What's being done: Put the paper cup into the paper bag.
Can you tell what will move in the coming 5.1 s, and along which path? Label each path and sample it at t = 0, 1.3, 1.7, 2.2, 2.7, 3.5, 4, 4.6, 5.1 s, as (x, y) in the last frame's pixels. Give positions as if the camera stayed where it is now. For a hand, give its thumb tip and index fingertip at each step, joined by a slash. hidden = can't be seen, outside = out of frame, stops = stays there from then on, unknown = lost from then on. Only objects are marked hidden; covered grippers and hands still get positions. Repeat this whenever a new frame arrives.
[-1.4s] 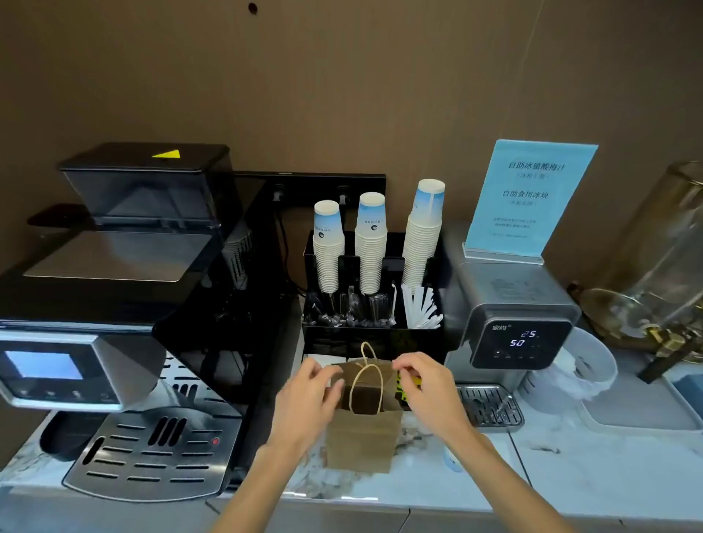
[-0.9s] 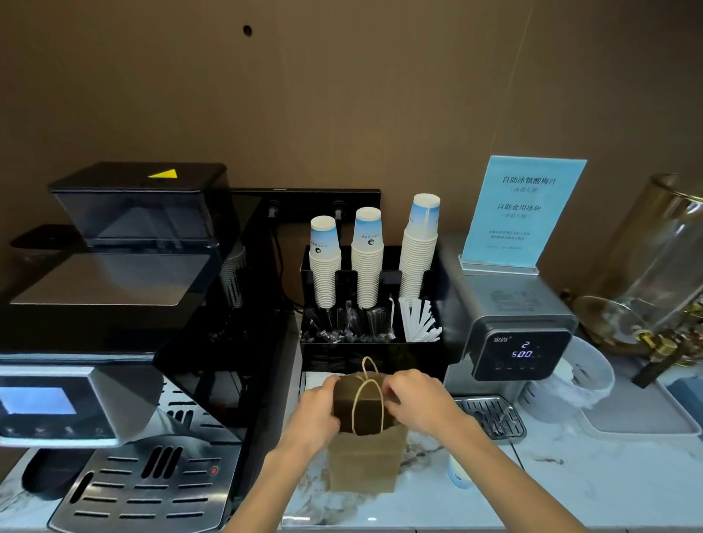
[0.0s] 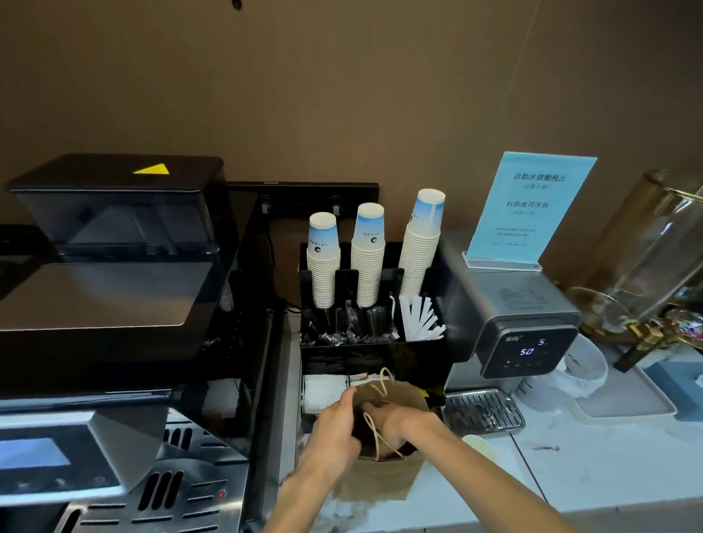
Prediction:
brown paper bag: (382, 451) (397, 440) (401, 447) (404, 450) (407, 443) hidden hidden (407, 444) (406, 437)
blue and white paper cup: (478, 451) (454, 381) (413, 395) (395, 427) (392, 438) hidden hidden hidden (383, 442)
left hand: (344, 437)/(353, 382) (375, 441)/(366, 386) (379, 438)/(373, 384) (374, 444)/(366, 388) (377, 448)/(369, 388) unknown
right hand: (376, 454)/(364, 415) (476, 389)/(448, 366) (427, 383)/(403, 376) (393, 427)/(392, 401) (389, 432)/(385, 434) unknown

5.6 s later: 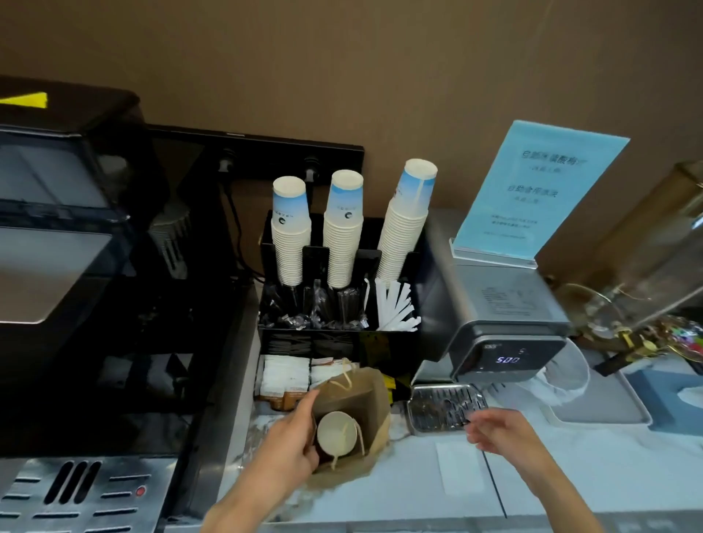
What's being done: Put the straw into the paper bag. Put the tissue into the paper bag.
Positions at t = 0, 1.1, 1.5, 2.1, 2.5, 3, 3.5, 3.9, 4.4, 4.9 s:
brown paper bag: (349, 431) (347, 430) (348, 435) (349, 438) (353, 439) (352, 446) (356, 447) (357, 444) (358, 442) (353, 445)
thin black straw: (494, 484) (471, 399) (458, 354) hidden hidden hidden hidden hidden hidden hidden
white folded tissue: (459, 467) (459, 467) (459, 467) (459, 467) (459, 467) (459, 467) (459, 467) (459, 467) (460, 462) (397, 415)
left hand: (318, 443)/(319, 377) (323, 448)/(322, 382) (334, 459)/(328, 386) (330, 458)/(328, 385) (331, 458)/(327, 383) (329, 465)/(332, 388) (330, 471)/(335, 391) (329, 472)/(334, 390) (333, 470)/(333, 390) (335, 469)/(331, 389)

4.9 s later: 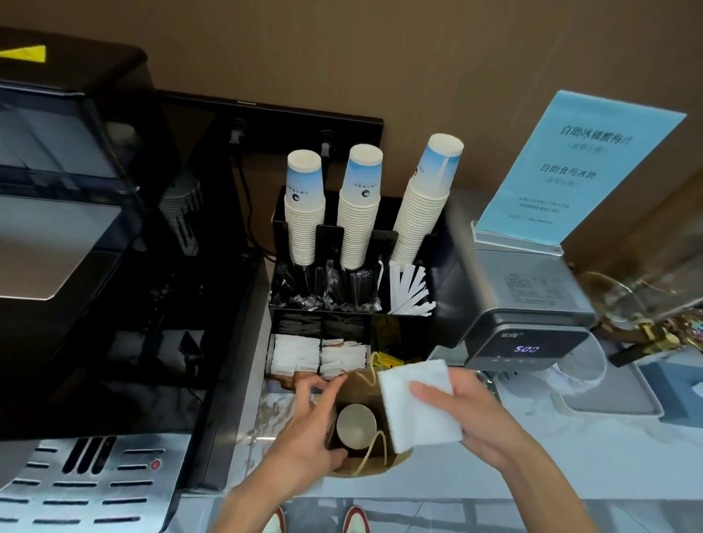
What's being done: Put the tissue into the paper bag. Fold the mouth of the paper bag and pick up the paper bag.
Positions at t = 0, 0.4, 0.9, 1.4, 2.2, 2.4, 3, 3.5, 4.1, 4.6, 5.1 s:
brown paper bag: (366, 429) (374, 426) (384, 425) (381, 424) (371, 423) (367, 427) (360, 424) (358, 427) (353, 445) (351, 461) (352, 465)
white folded tissue: (418, 404) (379, 423) hidden hidden hidden hidden hidden hidden hidden hidden hidden
left hand: (347, 450)/(344, 372) (343, 455)/(345, 377) (343, 457)/(356, 380) (361, 443)/(357, 376) (353, 457)/(356, 426) (345, 450)/(352, 427) (337, 428)/(333, 395) (326, 415)/(331, 388) (341, 448)/(346, 433) (330, 442)/(343, 428) (333, 460)/(342, 447)
right hand: (410, 388)/(401, 381) (371, 399)/(369, 397) (369, 417)/(372, 406) (380, 403)/(375, 403) (393, 453)/(390, 419) (391, 444)/(384, 421) (383, 442)/(377, 432) (386, 433)/(394, 410) (370, 450)/(371, 436) (350, 442)/(343, 431) (378, 457)/(372, 440)

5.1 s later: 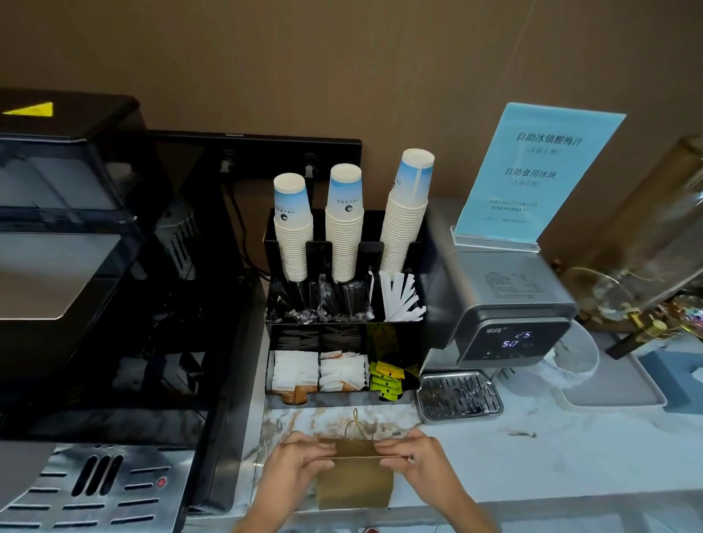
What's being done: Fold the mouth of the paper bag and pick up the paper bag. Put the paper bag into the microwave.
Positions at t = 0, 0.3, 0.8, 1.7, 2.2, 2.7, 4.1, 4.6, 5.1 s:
brown paper bag: (355, 473) (355, 473) (355, 455) (481, 474) outside outside outside outside outside
left hand: (336, 468)/(343, 454) (314, 475)/(338, 455) (324, 417)/(337, 412) (465, 401)/(431, 417) outside outside outside outside outside
right hand: (379, 463)/(373, 447) (383, 481)/(376, 460) (383, 427)/(378, 412) (540, 459)/(538, 464) outside outside outside outside outside

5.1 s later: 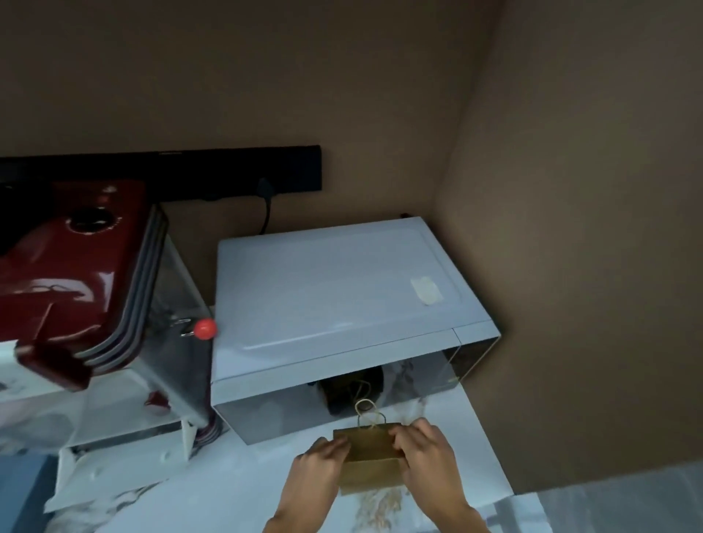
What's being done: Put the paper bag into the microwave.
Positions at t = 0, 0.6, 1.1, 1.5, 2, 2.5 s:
brown paper bag: (368, 458) (380, 457) (379, 461) (381, 463) (384, 461) (385, 457)
left hand: (325, 509)/(348, 470) (354, 441)/(357, 459) (348, 494)/(358, 474) outside/(365, 472) (382, 471)/(377, 474) (390, 464)/(375, 428)
right hand: (407, 483)/(392, 458) (408, 454)/(391, 457) (419, 484)/(397, 458) (429, 502)/(403, 460) (410, 513)/(399, 468) (393, 460)/(378, 423)

